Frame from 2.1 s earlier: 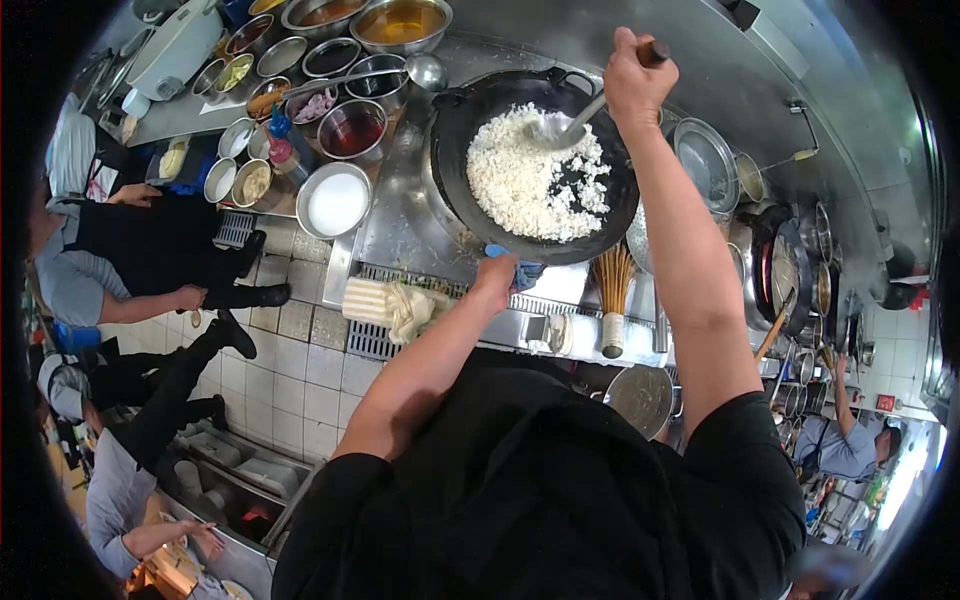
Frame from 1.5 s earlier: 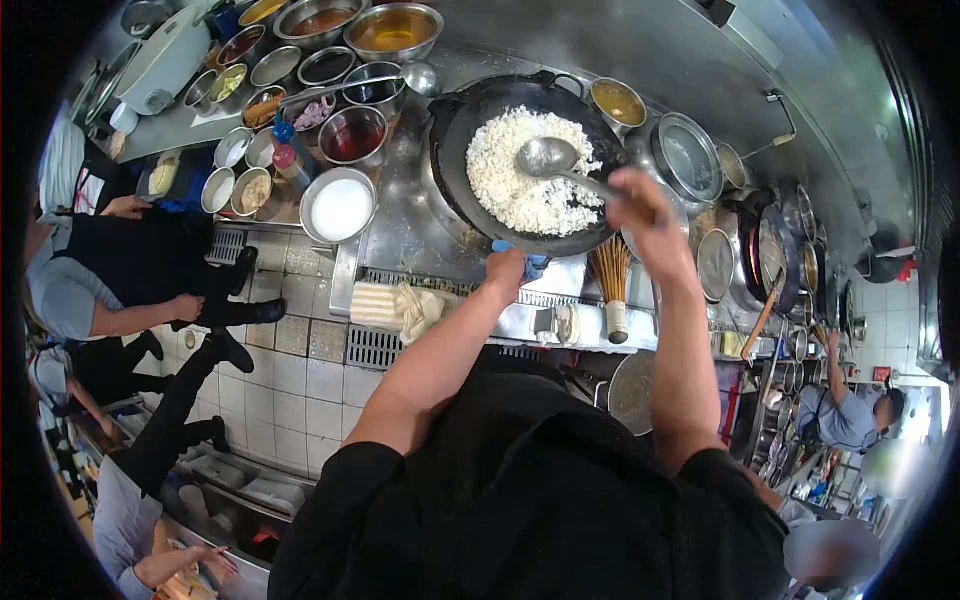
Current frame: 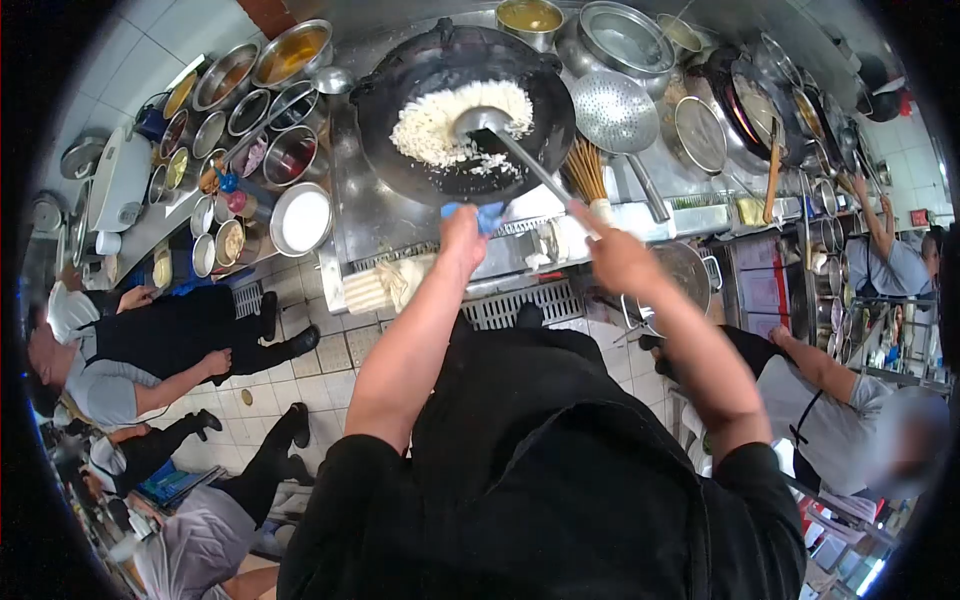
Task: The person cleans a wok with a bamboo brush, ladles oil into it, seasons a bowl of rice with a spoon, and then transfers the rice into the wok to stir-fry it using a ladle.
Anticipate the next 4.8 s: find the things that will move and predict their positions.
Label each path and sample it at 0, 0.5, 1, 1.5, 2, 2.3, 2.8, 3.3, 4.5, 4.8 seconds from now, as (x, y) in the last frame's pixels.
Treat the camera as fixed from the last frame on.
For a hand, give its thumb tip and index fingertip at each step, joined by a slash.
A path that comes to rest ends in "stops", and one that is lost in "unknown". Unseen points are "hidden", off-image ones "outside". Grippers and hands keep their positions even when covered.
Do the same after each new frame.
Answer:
black wok: (468, 132) (467, 134) (468, 134) (466, 130) (468, 129) (472, 166) (478, 174) (477, 174) (464, 134) (456, 112)
steel ladle with wooden grip: (525, 159) (526, 161) (530, 168) (533, 171) (534, 161) (572, 200) (584, 190) (576, 201) (561, 142) (549, 88)
left hand: (481, 217)/(486, 210) (481, 214)/(490, 210) (482, 215)/(491, 210) (483, 210)/(486, 206) (479, 206)/(485, 201) (481, 255)/(484, 251) (484, 263)/(483, 261) (481, 269)/(483, 259) (472, 214)/(471, 210) (473, 192)/(474, 190)
right hand: (604, 252)/(589, 210) (600, 251)/(588, 212) (602, 249)/(590, 213) (611, 255)/(602, 221) (606, 237)/(592, 203) (661, 292)/(644, 252) (671, 288)/(651, 248) (658, 289)/(642, 249) (680, 176)/(631, 167) outside/(611, 24)

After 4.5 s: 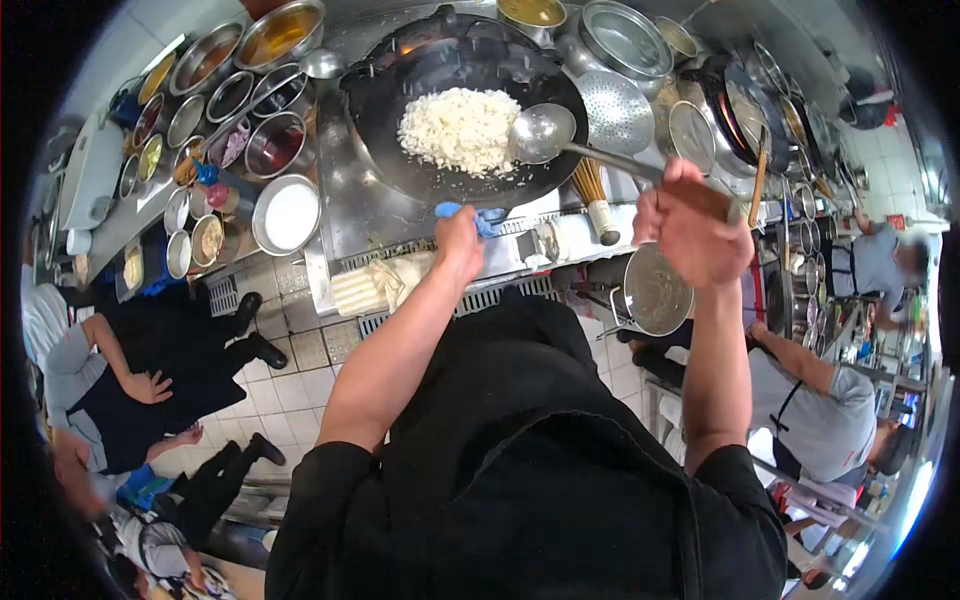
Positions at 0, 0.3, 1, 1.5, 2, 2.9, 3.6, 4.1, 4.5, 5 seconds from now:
black wok: (473, 129) (462, 104) (462, 105) (460, 105) (464, 103) (464, 101) (464, 102) (459, 102) (465, 98) (465, 97)
steel ladle with wooden grip: (607, 157) (593, 98) (518, 75) (492, 70) (526, 67) (481, 26) (459, 44) (462, 64) (538, 67) (525, 42)
left hand: (477, 213)/(476, 209) (477, 189)/(478, 188) (481, 189)/(483, 190) stops
right hand: (722, 206)/(672, 190) (679, 18)/(665, 44) outside/(572, 10) outside outside/(572, 5) outside outside outside outside/(578, 4) outside

